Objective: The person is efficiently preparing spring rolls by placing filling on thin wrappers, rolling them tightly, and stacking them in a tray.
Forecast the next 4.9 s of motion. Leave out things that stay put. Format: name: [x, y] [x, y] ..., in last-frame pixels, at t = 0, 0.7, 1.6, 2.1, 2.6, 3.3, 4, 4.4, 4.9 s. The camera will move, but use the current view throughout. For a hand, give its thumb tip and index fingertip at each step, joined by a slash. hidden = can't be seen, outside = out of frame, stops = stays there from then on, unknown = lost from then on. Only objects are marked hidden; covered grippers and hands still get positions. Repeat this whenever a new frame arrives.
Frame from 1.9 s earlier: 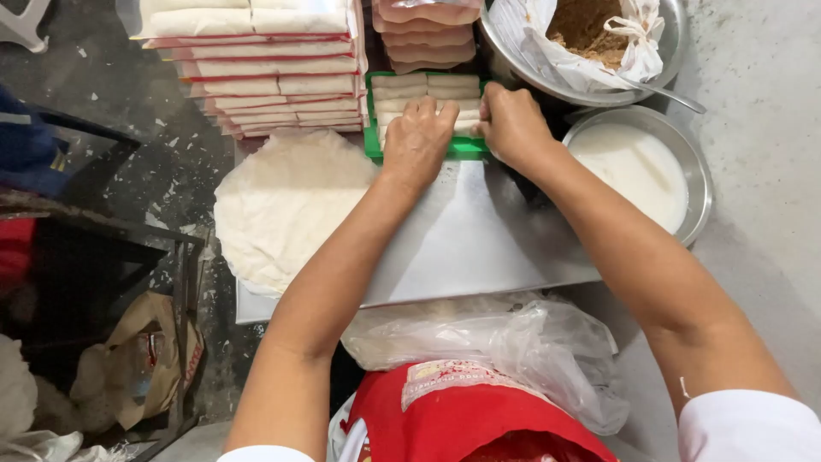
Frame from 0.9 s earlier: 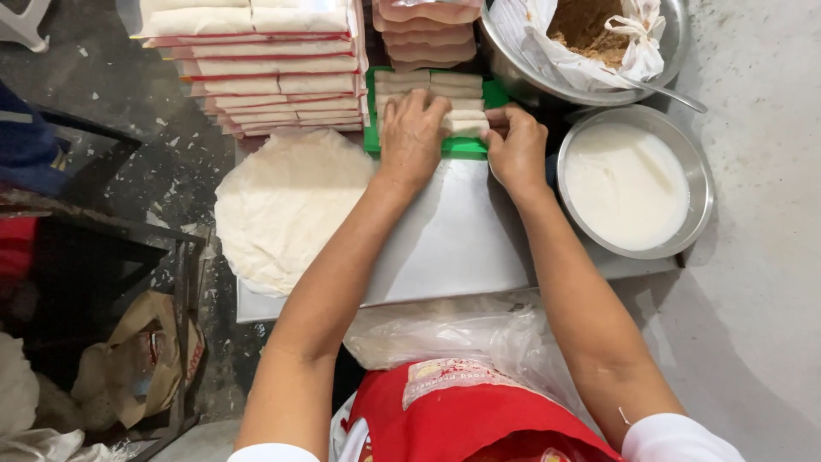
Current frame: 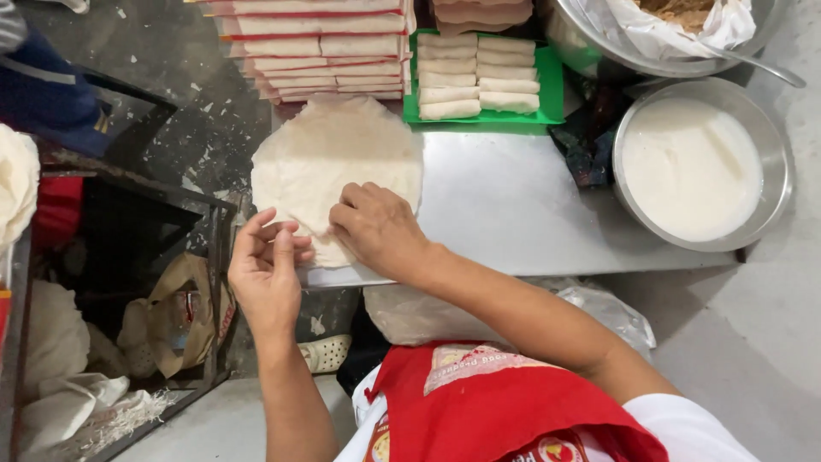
thin spring roll wrapper: [336, 180] [487, 188] [485, 195] [475, 216] [540, 206] [495, 190] [501, 214] stops
thin spring roll wrapper: hidden hidden [469, 243] [454, 225] [387, 187] [339, 184] stops
left hand: [284, 232]/[273, 212] [397, 200]/[443, 180] [439, 228]/[435, 225] [413, 210]/[423, 203] [324, 156]/[326, 177] [398, 190]/[392, 173] [501, 276]/[493, 270] stops
right hand: [335, 223]/[341, 223] [472, 242]/[469, 231] [503, 201]/[499, 195] [524, 201]/[518, 190] [579, 167]/[595, 129] [551, 231]/[558, 186] [519, 209]/[538, 160] [461, 226]/[488, 173] [468, 228]/[495, 176]

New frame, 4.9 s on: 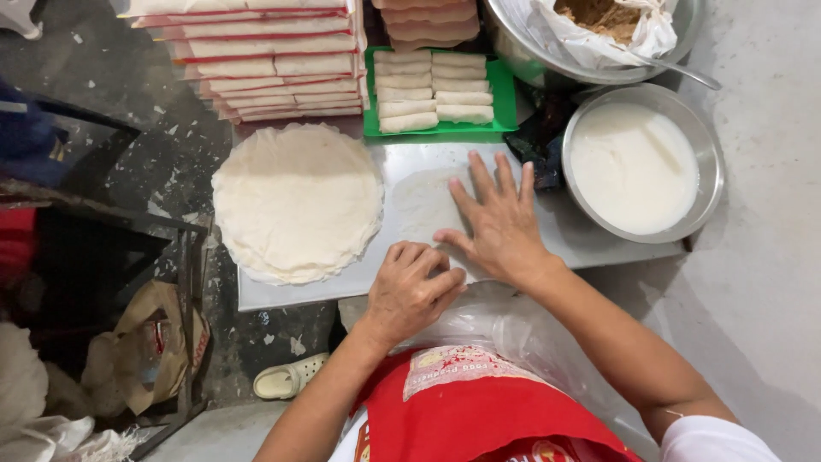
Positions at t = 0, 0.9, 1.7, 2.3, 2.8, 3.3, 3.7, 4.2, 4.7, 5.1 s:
thin spring roll wrapper: [455, 222] [455, 222] [455, 222] [455, 222] [455, 222] [455, 222] [455, 222] [467, 218] [461, 203] [465, 217]
metal fork: [671, 67] outside [676, 23] [533, 245] [519, 247] [518, 245] [496, 227] [647, 33] [682, 39] [682, 39]
portion of brown filling: hidden hidden [628, 15] [459, 242] [454, 245] [457, 246] [458, 250] [471, 241] hidden hidden
left hand: [465, 282]/[460, 277] [468, 281]/[457, 283] [456, 276]/[452, 279] [457, 272]/[450, 276] [455, 280]/[451, 281] [457, 276]/[450, 279] [459, 279]/[450, 279] [454, 239]/[448, 245] [459, 217]/[461, 205] [463, 253]/[458, 251]
right hand: [432, 237]/[455, 186] [681, 0]/outside [703, 45]/[682, 45] [579, 255]/[550, 249] [560, 249]/[537, 252] [562, 246]/[527, 240] [541, 243]/[505, 223] [691, 54]/[655, 33] [470, 226]/[466, 218] [472, 254]/[470, 256]

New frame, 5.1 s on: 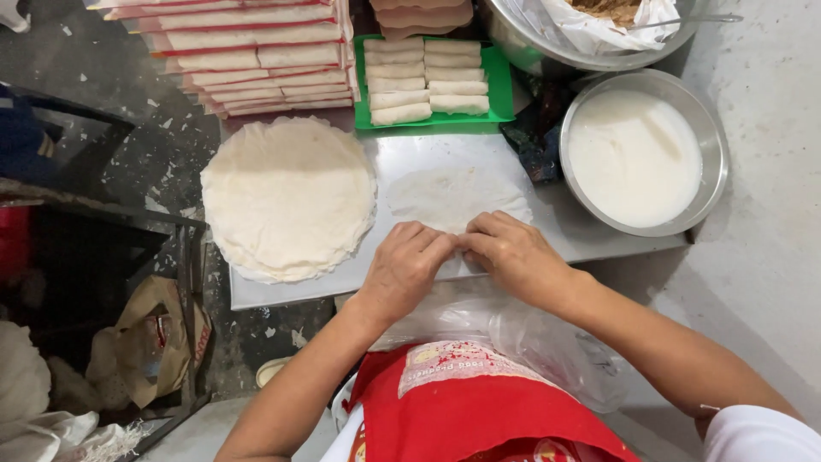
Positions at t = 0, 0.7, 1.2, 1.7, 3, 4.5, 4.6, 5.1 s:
thin spring roll wrapper: [458, 212] [461, 210] [435, 207] [447, 206] [451, 196] [466, 181] [471, 184] [503, 206]
left hand: [457, 248]/[452, 247] [455, 228]/[478, 217] [415, 237]/[424, 228] [435, 233]/[443, 229] [431, 198]/[430, 199] [457, 183]/[460, 169] [460, 190]/[465, 178] [442, 128]/[434, 133]
right hand: [466, 249]/[464, 251] [506, 236]/[514, 209] [454, 227]/[447, 218] [452, 229]/[446, 229] [461, 195]/[460, 198] [473, 188]/[471, 175] [476, 194]/[475, 181] [513, 217]/[500, 210]

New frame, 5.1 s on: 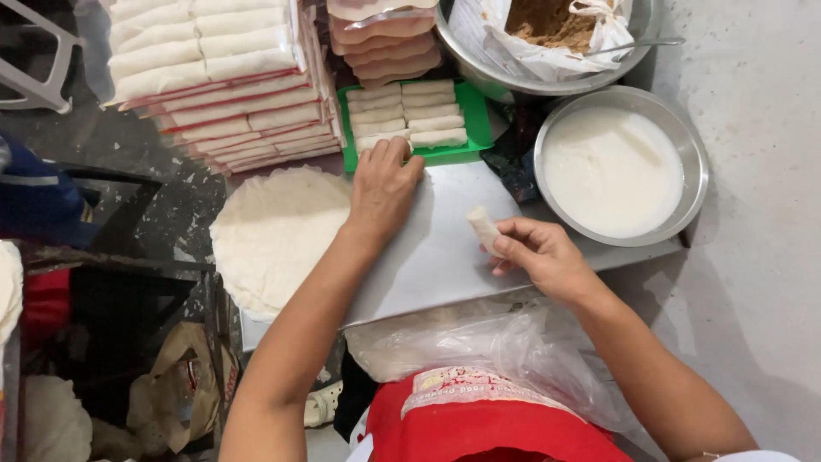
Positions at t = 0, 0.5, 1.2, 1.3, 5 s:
green flexible plastic tray: [416, 126] [429, 145] [449, 244] [449, 246] [442, 249]
batch of spring rolls: [407, 118] [420, 137] [438, 240] [438, 243] [429, 249]
thin spring roll wrapper: [486, 231] [521, 247] [507, 259] [499, 271] hidden
left hand: [422, 164]/[414, 170] [444, 169]/[438, 177] [476, 280]/[493, 231] [471, 272]/[494, 232] unknown
right hand: [495, 241]/[483, 234] [522, 263]/[511, 257] [521, 271]/[520, 254] [517, 275]/[515, 262] [402, 306]/[388, 224]

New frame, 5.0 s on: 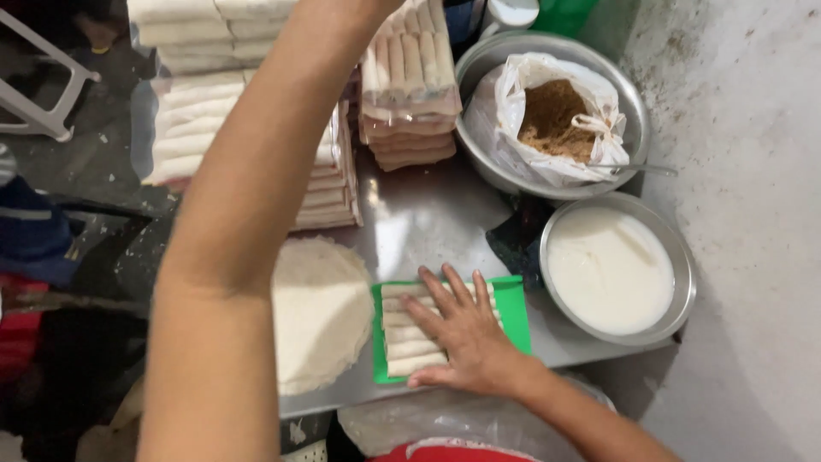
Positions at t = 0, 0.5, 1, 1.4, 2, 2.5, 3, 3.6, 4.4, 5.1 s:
green flexible plastic tray: [452, 329] [455, 338] [547, 378] [560, 382] [529, 428] [526, 422] [535, 437] [507, 415] [488, 383] [482, 373]
batch of spring rolls: [439, 327] [440, 342] [533, 363] [549, 367] [513, 418] [509, 409] [518, 424] [497, 395] [484, 370] [478, 356]
printed clear plastic bag: hidden [394, 201] [427, 260] [426, 283] [431, 297] [430, 299] [428, 300] [426, 299] [424, 285] [435, 302]
right hand: [409, 384]/[401, 300] [475, 389]/[427, 308] [551, 430]/[539, 316] [562, 438]/[567, 318] outside/[501, 371] outside/[501, 365] outside/[501, 382] outside/[507, 355] [478, 431]/[504, 335] [471, 416]/[500, 301]

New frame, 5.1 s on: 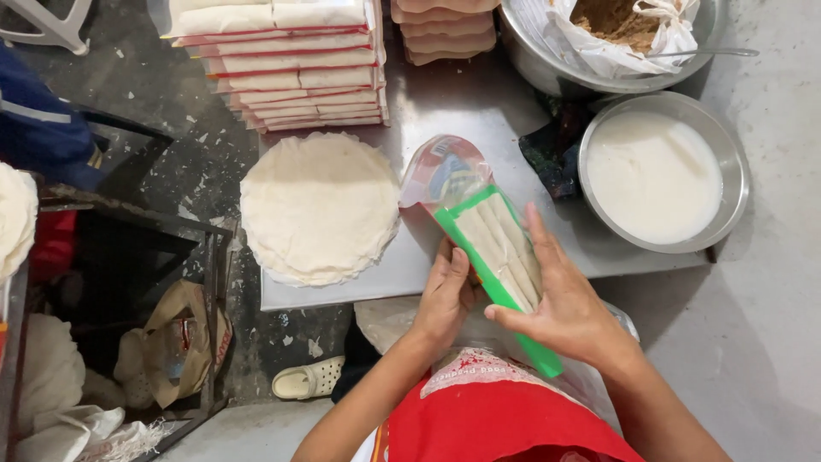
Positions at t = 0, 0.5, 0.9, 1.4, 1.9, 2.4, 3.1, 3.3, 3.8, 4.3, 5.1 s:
green flexible plastic tray: [504, 273] [498, 264] [502, 245] [493, 246] [493, 221] [538, 157] [634, 25] [727, 39] [446, 223] [440, 239] [449, 206]
batch of spring rolls: [502, 257] [494, 254] [497, 232] [490, 228] [486, 205] [507, 185] [482, 156] hidden hidden hidden outside
printed clear plastic bag: [459, 205] [483, 193] [480, 196] [477, 207] [484, 205] [504, 180] [487, 157] [484, 156] outside outside outside
left hand: [460, 249]/[476, 232] [437, 233]/[482, 220] [457, 246]/[484, 236] [440, 229]/[474, 219] [462, 239]/[482, 256] [457, 232]/[458, 218] [485, 172]/[477, 131] [482, 142]/[482, 142] outside outside outside
right hand: [488, 316]/[530, 203] [515, 315]/[564, 207] [538, 290]/[560, 216] [528, 301]/[532, 241] [527, 268]/[525, 243] [587, 152]/[571, 136] [666, 98]/[668, 75] [655, 200]/[679, 173] [521, 244]/[530, 225] [507, 247]/[510, 228] outside

